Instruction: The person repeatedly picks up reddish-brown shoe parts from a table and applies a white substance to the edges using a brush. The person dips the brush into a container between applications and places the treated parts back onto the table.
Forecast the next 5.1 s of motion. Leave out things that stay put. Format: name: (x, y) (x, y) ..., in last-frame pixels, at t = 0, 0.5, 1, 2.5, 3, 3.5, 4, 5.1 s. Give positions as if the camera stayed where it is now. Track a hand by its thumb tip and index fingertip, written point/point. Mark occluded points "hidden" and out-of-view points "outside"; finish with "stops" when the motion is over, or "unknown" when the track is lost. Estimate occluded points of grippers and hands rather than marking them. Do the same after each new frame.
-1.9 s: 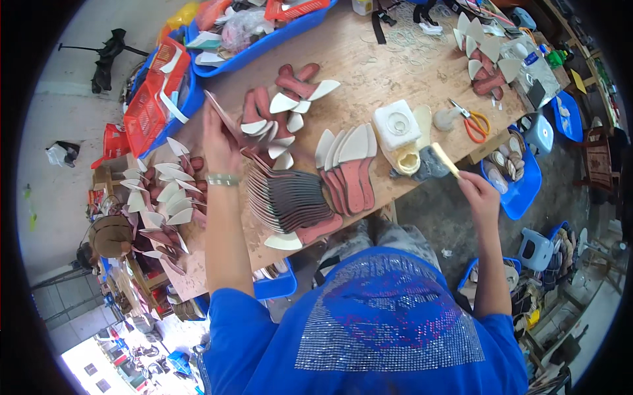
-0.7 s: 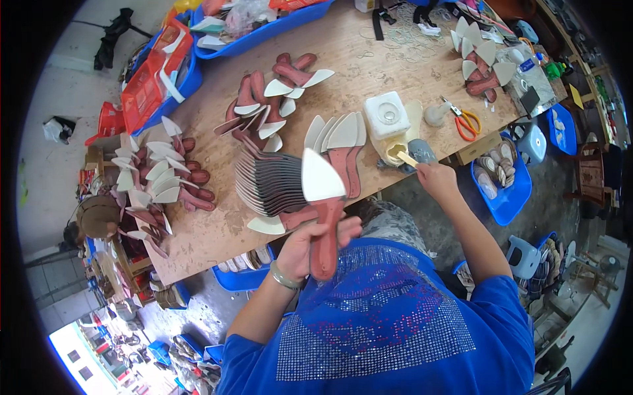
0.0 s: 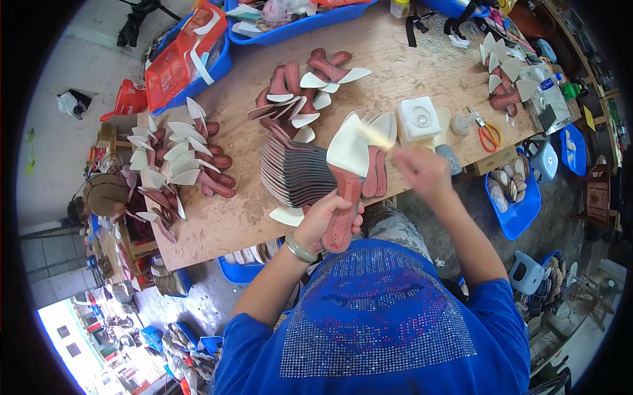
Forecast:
cream-handled glue brush: (378, 136) (384, 129) (366, 184) (319, 196) (335, 161) (298, 165) (308, 175) (435, 163)
reddish-brown insole with white pointed toe: (346, 180) (328, 158) (327, 167) (323, 184) (293, 197) (226, 216) (214, 191) (215, 192)
left hand: (348, 201)/(360, 190) (323, 195)/(302, 170) (322, 199)/(297, 170) (315, 218)/(294, 194) (296, 227)/(269, 207) (242, 220)/(239, 216) (224, 188)/(225, 190) (362, 186)/(359, 178)
right hand: (396, 161)/(395, 152) (408, 150)/(407, 140) (395, 203)/(391, 198) (354, 213)/(347, 207) (357, 171)/(357, 164) (320, 175)/(317, 166) (327, 189)/(325, 178) (449, 187)/(451, 179)

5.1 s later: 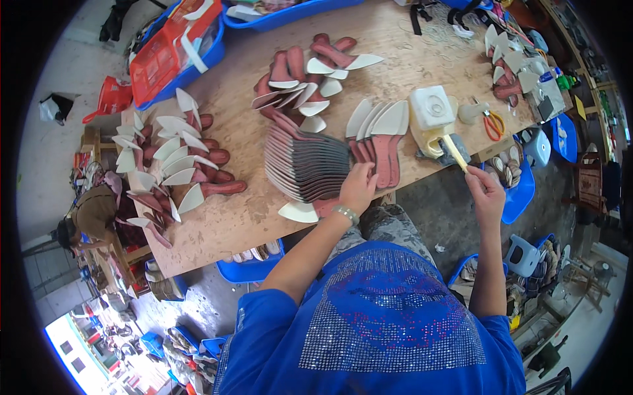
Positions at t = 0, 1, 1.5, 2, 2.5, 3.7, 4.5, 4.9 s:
cream-handled glue brush: (455, 154) (481, 198) (444, 150) (444, 152) (453, 120) (442, 148) (450, 133) (421, 153)
reddish-brown insole with white pointed toe: (343, 58) (327, 52) (333, 63) (396, 160) (418, 169) (398, 162) (398, 168) (392, 178)
left hand: (377, 177)/(373, 168) (328, 62)/(334, 56) (337, 93)/(332, 90) (400, 177)/(404, 183) (418, 187)/(426, 191) (387, 191)/(364, 168) (380, 196)/(364, 172) (376, 201)/(362, 183)
right hand: (470, 178)/(470, 170) (487, 219)/(490, 213) (454, 162)/(454, 163) (454, 163)/(455, 165) (460, 145)/(461, 139) (452, 157)/(453, 158) (464, 153)/(463, 145) (438, 173)/(438, 169)

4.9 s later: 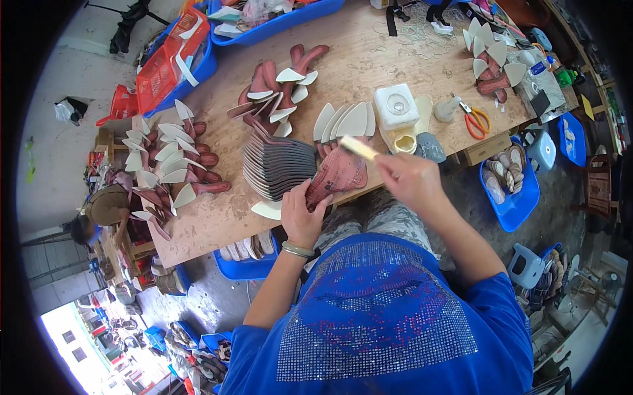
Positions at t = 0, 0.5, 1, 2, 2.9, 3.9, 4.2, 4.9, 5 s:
cream-handled glue brush: (361, 150) (330, 149) (251, 175) (260, 175) (310, 155) (417, 151) (410, 146) (408, 145) (410, 151)
reddish-brown insole with white pointed toe: (335, 176) (293, 189) (240, 209) (194, 192) stops
reddish-brown insole with white pointed toe: (349, 133) (349, 133) (349, 133) (349, 133) (349, 133) (348, 141) (338, 148) (349, 160) (347, 161)
left hand: (328, 199)/(310, 181) (299, 212)/(275, 200) (262, 228)/(239, 218) (210, 191)/(207, 185) (242, 209)/(235, 204) (355, 165)/(332, 139) (347, 175)/(347, 166) (350, 179)/(358, 174) (350, 180)/(358, 175)
right hand: (381, 169)/(381, 165) (355, 164)/(350, 158) (271, 178)/(270, 173) (276, 190)/(273, 180) (327, 177)/(328, 165) (429, 164)/(430, 161) (421, 155)/(422, 155) (418, 157)/(420, 156) (421, 163)/(422, 162)

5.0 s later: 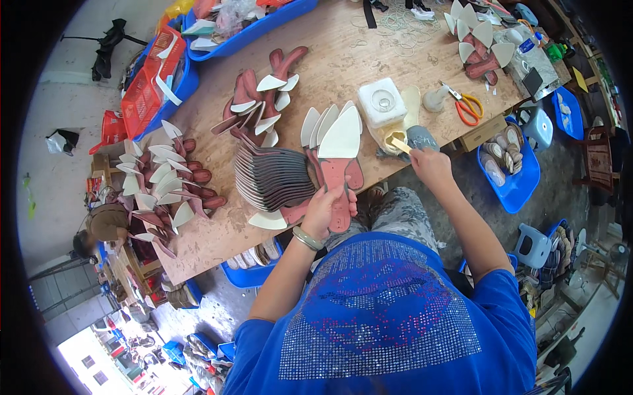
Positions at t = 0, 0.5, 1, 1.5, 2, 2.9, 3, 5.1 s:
cream-handled glue brush: (402, 146) (405, 144) (409, 147) (420, 155) (412, 145) (414, 145) (414, 145) (443, 117)
reddish-brown insole with white pointed toe: (335, 167) (325, 156) stops
reddish-brown insole with white pointed toe: (281, 71) (281, 71) (285, 64) (269, 61) (260, 117) (288, 122) (291, 120) (339, 176)
left hand: (340, 185)/(349, 178) (327, 170)/(321, 167) (287, 68)/(280, 63) (277, 55)/(261, 49) (242, 123)/(248, 116) (237, 237)/(258, 148) (243, 234)/(261, 147) (342, 224)/(341, 193)
right hand: (414, 158)/(415, 156) (415, 156)/(417, 153) (421, 164)/(423, 159) (430, 173)/(431, 168) (425, 160)/(424, 156) (425, 158)/(423, 155) (425, 159)/(422, 155) (443, 144)/(440, 131)

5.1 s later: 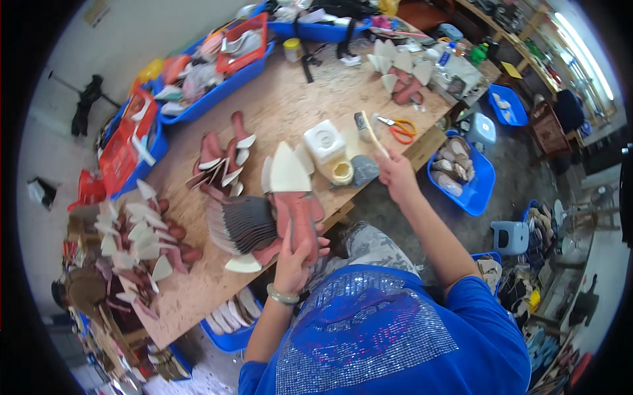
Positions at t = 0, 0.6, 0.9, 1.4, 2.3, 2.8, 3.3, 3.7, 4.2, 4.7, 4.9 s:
cream-handled glue brush: (372, 135) (475, 109) (472, 102) (464, 94) (448, 81) (374, 93) (316, 132) (290, 186) (266, 221) (263, 294) (273, 309)
reddish-brown insole with white pointed toe: (296, 200) (346, 114) (378, 88) (383, 91) (381, 103) (354, 120) (287, 211) (262, 238) (251, 260) (280, 336) (317, 348)
left hand: (305, 237)/(301, 216) (357, 140)/(359, 132) (387, 102)/(389, 103) (387, 100)/(393, 104) (384, 113)/(398, 121) (358, 137)/(374, 131) (292, 235)/(312, 213) (284, 270)/(251, 269) (275, 289)/(244, 291) (315, 342)/(293, 361) (351, 346)/(333, 367)
right hand: (376, 156)/(373, 148) (467, 116)/(468, 116) (466, 109)/(465, 108) (460, 100)/(460, 99) (450, 90)/(448, 87) (397, 101)/(392, 92) (340, 136)/(336, 130) (320, 188)/(313, 181) (295, 218)/(285, 213) (277, 272)/(269, 278) (280, 289)/(273, 294)

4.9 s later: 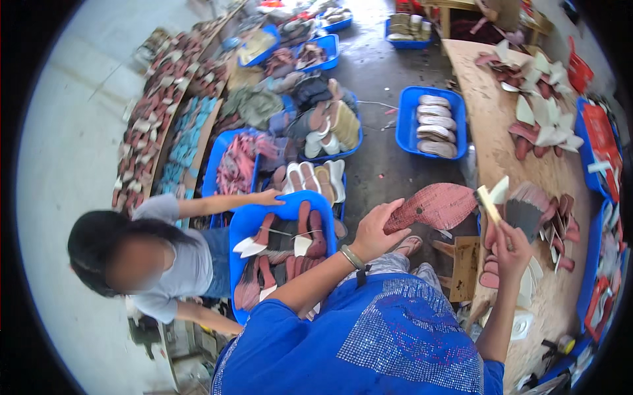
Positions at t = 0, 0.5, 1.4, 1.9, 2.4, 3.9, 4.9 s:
cream-handled glue brush: (491, 208) (481, 176) (521, 196) (548, 222) (536, 272) (499, 314) (447, 301)
reddish-brown insole with white pointed toe: (432, 207) (401, 209) (487, 186) (528, 227) (524, 239) (512, 262) (542, 233)
left hand: (406, 232)/(400, 201) (382, 236)/(373, 212) (462, 177)/(474, 158) (508, 203)/(525, 192) (517, 214)/(536, 217) (511, 228)/(531, 236) (534, 222)/(529, 235)
right hand: (500, 229)/(502, 221) (494, 203)/(495, 194) (512, 222)/(516, 221) (536, 250)/(542, 248) (521, 273)/(520, 277) (485, 314)/(484, 317) (436, 303)/(433, 304)

